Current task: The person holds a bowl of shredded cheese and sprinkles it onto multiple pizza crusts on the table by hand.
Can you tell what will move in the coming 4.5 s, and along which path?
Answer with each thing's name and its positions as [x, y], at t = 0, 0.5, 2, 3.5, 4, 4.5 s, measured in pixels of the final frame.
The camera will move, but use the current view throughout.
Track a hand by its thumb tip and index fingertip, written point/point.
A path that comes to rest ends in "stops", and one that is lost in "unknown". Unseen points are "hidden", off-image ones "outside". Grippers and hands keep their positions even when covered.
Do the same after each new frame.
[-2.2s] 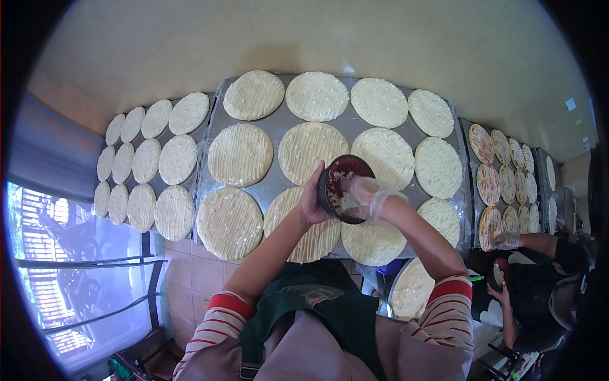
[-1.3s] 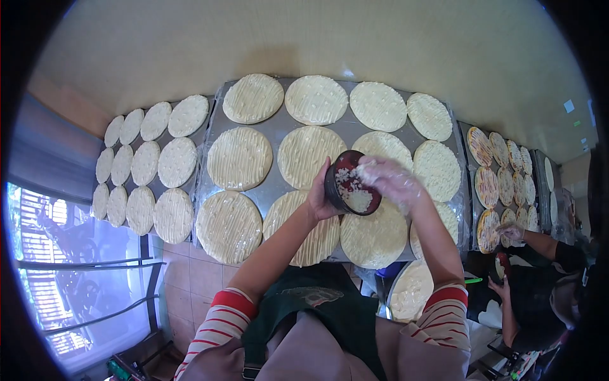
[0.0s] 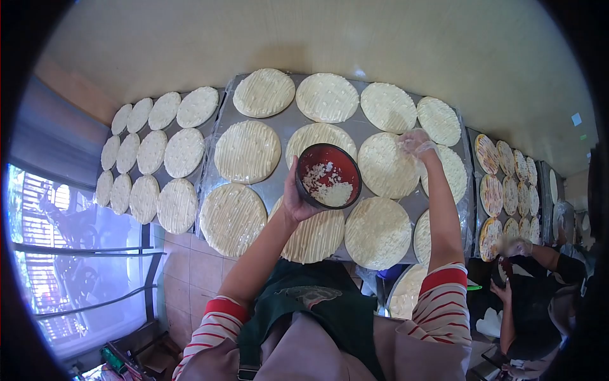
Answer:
red and black bowl: hidden [329, 177] [329, 180] [413, 124] [349, 131] [345, 135]
right hand: [403, 144]/[401, 142] [417, 148]/[415, 147] [399, 157]/[395, 154] [443, 108]/[437, 104] [449, 104]/[449, 103] [433, 99]/[431, 99]

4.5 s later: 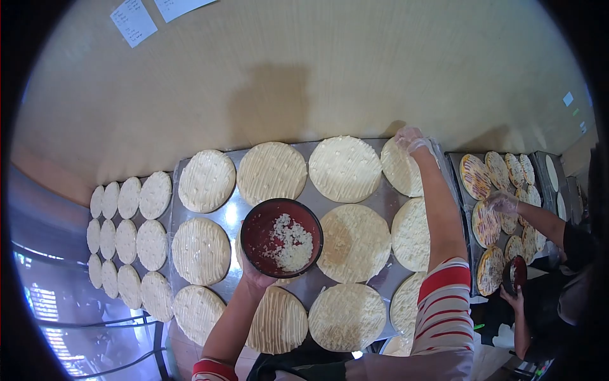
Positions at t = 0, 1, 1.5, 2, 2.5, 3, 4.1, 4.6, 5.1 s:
red and black bowl: [282, 238] [288, 242] [285, 241] [284, 241] [281, 241] [313, 234] [353, 218] [329, 227] [299, 234]
left hand: [247, 226]/[278, 218] [259, 232]/[287, 225] [254, 232]/[283, 224] [253, 232]/[283, 225] [249, 230]/[279, 222] [269, 213]/[308, 209] [318, 196]/[364, 198] [292, 210]/[330, 207] [268, 224]/[300, 218]
right hand: [399, 138]/[398, 138] [414, 175]/[409, 173] [434, 168]/[433, 166] [431, 140]/[430, 142] [434, 153]/[435, 155] [369, 173]/[363, 167] [371, 194]/[359, 194] [421, 156]/[419, 152] [419, 140]/[416, 140]

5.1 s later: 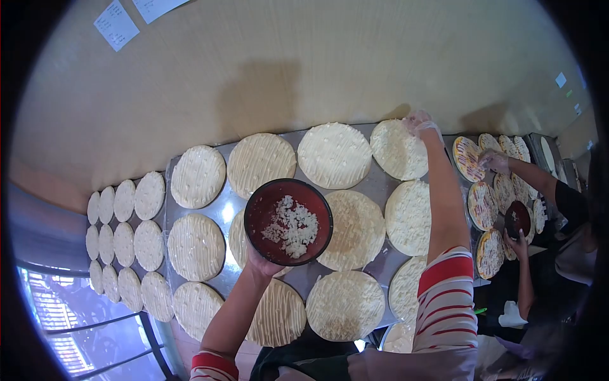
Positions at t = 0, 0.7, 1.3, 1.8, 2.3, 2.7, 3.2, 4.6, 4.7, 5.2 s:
red and black bowl: [288, 222] [288, 226] [278, 231] [268, 251] [267, 247] [289, 230] [279, 210] [250, 235] [253, 234] [266, 227]
left hand: [256, 213]/[288, 205] [253, 217]/[287, 208] [234, 218]/[275, 208] [233, 232]/[275, 224] [236, 235]/[280, 230] [248, 221]/[291, 207] [238, 207]/[276, 192] [213, 231]/[248, 216] [216, 229]/[250, 214] [228, 220]/[263, 206]
right hand: [409, 123]/[405, 123] [420, 143]/[421, 144] [386, 143]/[385, 141] [270, 259]/[265, 244] [261, 236]/[254, 236] [275, 221]/[273, 211] [348, 127]/[346, 123] [331, 168]/[328, 168] [336, 168]/[334, 169] [360, 147]/[358, 149]

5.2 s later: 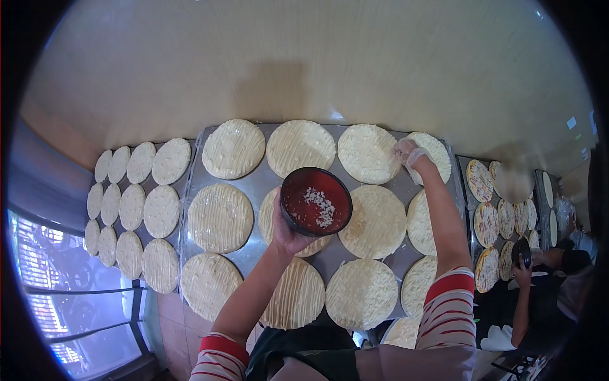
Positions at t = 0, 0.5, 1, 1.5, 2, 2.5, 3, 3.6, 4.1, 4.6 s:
red and black bowl: [316, 202] [324, 202] [331, 213] [323, 204] [334, 200] [309, 207] [297, 211] [279, 244] [316, 362] outside
left hand: [279, 190]/[316, 183] [287, 182]/[323, 180] [300, 188]/[333, 191] [296, 185]/[330, 190] [300, 185]/[334, 184] [272, 192]/[307, 187] [260, 198]/[296, 192] [248, 241]/[282, 234] [294, 354]/[311, 364] outside
right hand: [393, 150]/[391, 152] [382, 139]/[380, 136] [337, 217]/[322, 208] [322, 232]/[311, 223] [377, 153]/[367, 150] [397, 144]/[395, 141] [383, 157]/[381, 155] [326, 223]/[328, 203] outside/[339, 369] outside

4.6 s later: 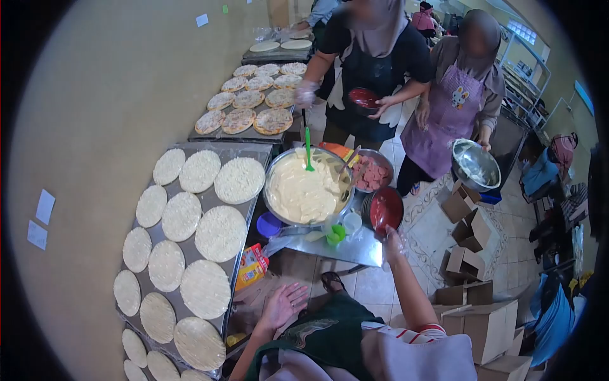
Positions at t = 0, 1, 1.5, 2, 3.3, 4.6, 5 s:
red and black bowl: [383, 211] [302, 85] [300, 89] [291, 88] [291, 88] [291, 88] hidden
red and black bowl: [375, 205] [375, 205] [375, 205] [375, 205] [248, 296] [239, 320] [235, 316]
left hand: [282, 284]/[300, 284] [280, 255]/[290, 254] [287, 241]/[296, 240] [285, 240]/[295, 241] [208, 300]/[225, 284] [212, 334]/[220, 312] [210, 331]/[218, 308]
right hand: [385, 225]/[387, 219] [313, 97]/[310, 91] [318, 87]/[320, 81] [373, 222]/[374, 227] [248, 292]/[236, 280] [244, 320]/[222, 319] [236, 336]/[217, 337]

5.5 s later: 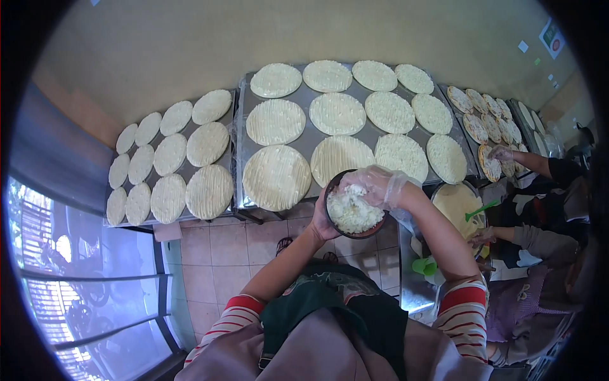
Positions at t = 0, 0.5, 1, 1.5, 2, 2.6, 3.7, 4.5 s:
red and black bowl: [355, 204] [316, 186] [296, 177] [304, 169] [312, 162] [316, 158] [271, 150] [274, 159]
left hand: [329, 182]/[359, 184] [292, 162]/[323, 168] [278, 152]/[307, 159] [285, 146]/[313, 153] [293, 140]/[321, 145] [297, 140]/[325, 144] [252, 144]/[277, 140] [254, 151]/[279, 147]
right hand: [356, 198]/[344, 186] [315, 187]/[304, 178] [292, 184]/[286, 175] [301, 169]/[295, 165] [312, 158]/[307, 144] [324, 163]/[319, 153] [350, 138]/[346, 134] [330, 167]/[328, 167]

